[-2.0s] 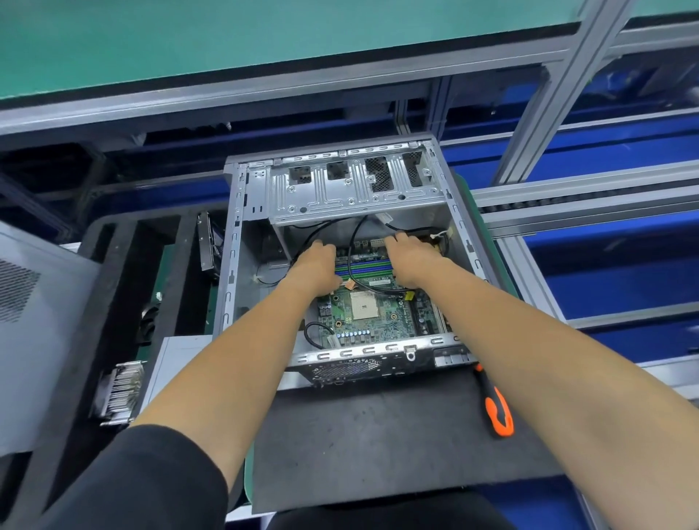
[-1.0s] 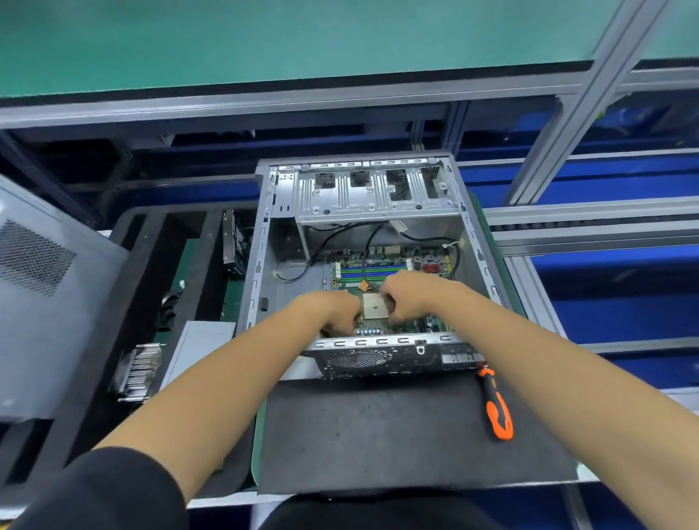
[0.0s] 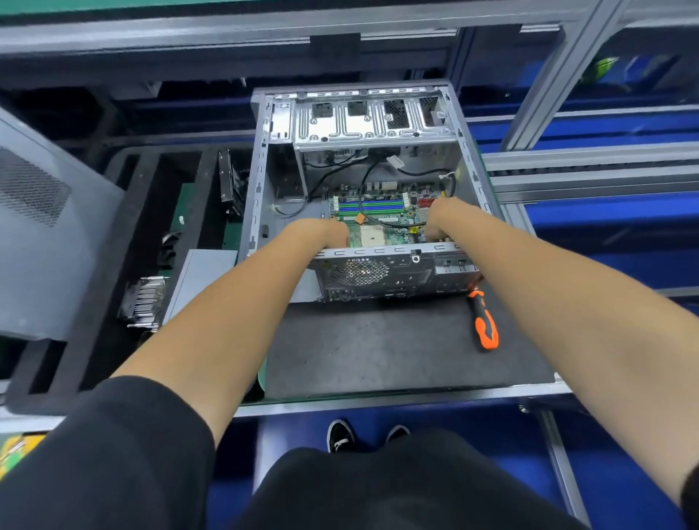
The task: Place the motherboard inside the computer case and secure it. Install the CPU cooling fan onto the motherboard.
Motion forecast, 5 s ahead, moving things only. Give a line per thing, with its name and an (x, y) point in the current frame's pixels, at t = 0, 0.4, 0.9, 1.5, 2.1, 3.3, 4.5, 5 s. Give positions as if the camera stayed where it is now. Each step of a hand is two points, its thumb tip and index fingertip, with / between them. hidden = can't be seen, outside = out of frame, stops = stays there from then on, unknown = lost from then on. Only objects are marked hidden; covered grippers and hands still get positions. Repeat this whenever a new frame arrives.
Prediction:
left hand: (334, 245)/(333, 252) (332, 249)/(330, 255) (340, 241)/(334, 246) (337, 250)/(340, 240) (336, 223)/(332, 229) (321, 311)/(312, 317) (329, 308)/(330, 319) (302, 301)/(302, 298)
right hand: (434, 224)/(440, 226) (442, 230)/(445, 224) (438, 233)/(443, 234) (437, 236)/(443, 231) (422, 213)/(425, 216) (352, 323)/(359, 322) (348, 318)/(354, 322) (362, 323)/(363, 331)

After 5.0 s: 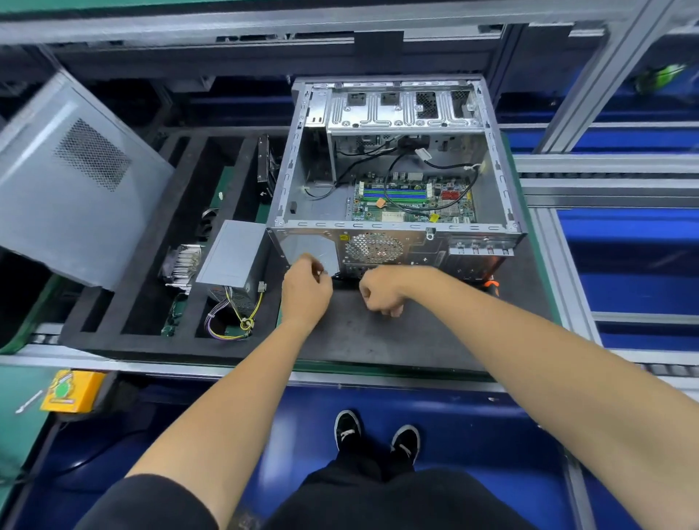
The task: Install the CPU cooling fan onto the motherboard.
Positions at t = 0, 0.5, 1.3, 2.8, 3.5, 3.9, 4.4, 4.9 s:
left hand: (320, 272)/(321, 270) (326, 249)/(336, 248) (334, 257)/(339, 252) (362, 274)/(359, 255) (365, 276)/(360, 256) (360, 277)/(362, 254) (363, 276)/(359, 258) (372, 272)/(365, 256)
right hand: (374, 298)/(374, 306) (396, 182)/(393, 188) (411, 226)/(397, 225) (400, 228)/(391, 232) stops

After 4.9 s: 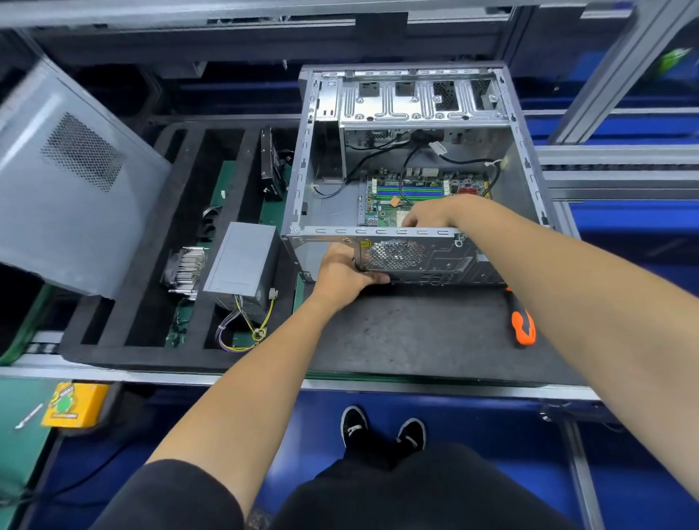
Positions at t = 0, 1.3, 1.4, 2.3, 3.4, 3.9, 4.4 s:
green motherboard: (415, 204) (427, 201) (423, 202) (436, 217) (432, 222) stops
left hand: (391, 278)/(384, 262) (426, 182)/(411, 202) (414, 196)/(399, 205) (425, 242)/(419, 230) (418, 264)/(456, 260) (422, 252)/(447, 260) (417, 261)/(449, 263)
right hand: (417, 228)/(403, 233) (414, 225)/(409, 238) (413, 226)/(402, 224) (452, 205)/(448, 201) (448, 222)/(445, 222) (450, 222)/(451, 226) (452, 220)/(451, 224)

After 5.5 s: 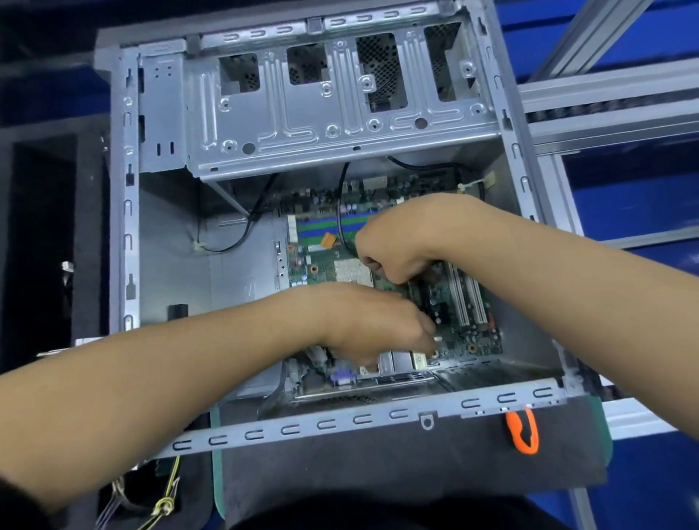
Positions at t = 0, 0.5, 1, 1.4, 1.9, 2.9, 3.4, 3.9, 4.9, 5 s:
left hand: (384, 340)/(407, 341) (375, 357)/(424, 340) (374, 343)/(406, 342) (384, 348)/(410, 344) (366, 355)/(396, 346) (320, 213)/(314, 202) (314, 230)/(316, 201) (318, 233)/(309, 200) (358, 238)/(320, 200) (356, 235)/(317, 201)
right hand: (400, 260)/(402, 268) (408, 263)/(405, 275) (405, 261)/(401, 271) (403, 261)/(400, 267) (413, 260)/(404, 264) (390, 222)/(387, 197) (392, 212)/(390, 208) (392, 215)/(373, 173) (400, 229)/(380, 195) (394, 239)/(379, 200)

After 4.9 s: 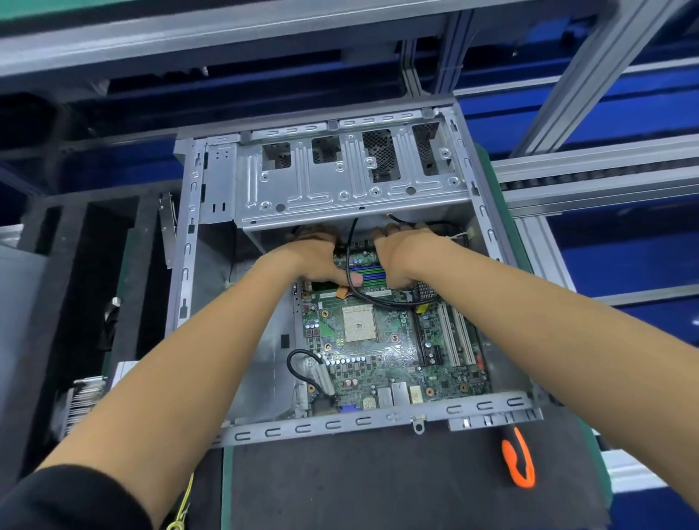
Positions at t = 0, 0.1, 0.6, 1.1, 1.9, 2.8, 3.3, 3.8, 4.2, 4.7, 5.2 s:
left hand: (363, 279)/(332, 249) (362, 277)/(330, 250) (364, 272)/(342, 235) (362, 272)/(345, 239) (322, 271)/(301, 255) (259, 299)/(267, 281) (295, 266)/(298, 238) (289, 267)/(294, 226) (345, 270)/(325, 254) (344, 290)/(339, 238) (352, 301)/(341, 235)
right hand: (399, 273)/(383, 245) (394, 281)/(381, 249) (390, 287)/(379, 245) (401, 245)/(402, 243) (396, 248)/(378, 228) (398, 254)/(367, 227) (398, 250)/(371, 233) (398, 255)/(371, 238) (386, 250)/(381, 243) (382, 263)/(372, 230) (385, 264)/(372, 228)

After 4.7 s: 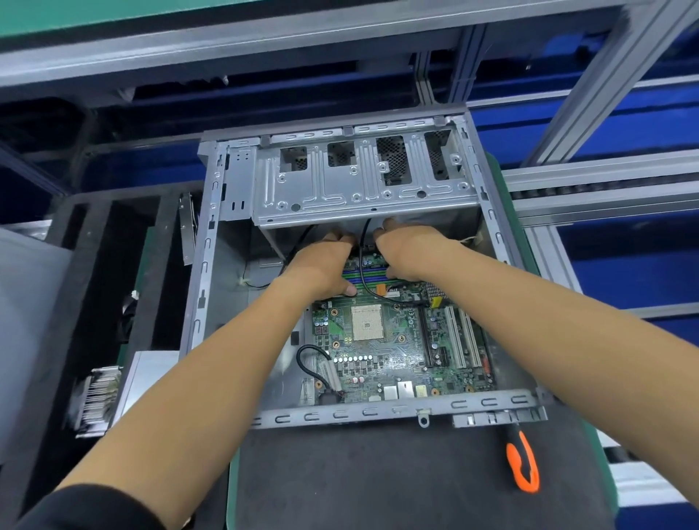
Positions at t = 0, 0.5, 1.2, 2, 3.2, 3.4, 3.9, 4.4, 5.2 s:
green motherboard: (395, 322) (395, 321) (391, 321) (400, 352) (398, 361) (397, 357) (391, 354) (394, 350) (395, 346)
left hand: (353, 290)/(350, 240) (360, 301)/(352, 237) (377, 331)/(360, 251) (380, 355)/(360, 372) (359, 358)/(344, 384) (360, 356)/(347, 381) (359, 360)/(344, 385) (356, 364)/(345, 388) (358, 360)/(348, 379)
right hand: (391, 265)/(382, 233) (394, 265)/(382, 231) (384, 286)/(385, 244) (397, 358)/(423, 365) (421, 391)/(413, 380) (419, 396)/(407, 374) (418, 388)/(410, 352) (409, 368)/(409, 327) (413, 371)/(414, 344)

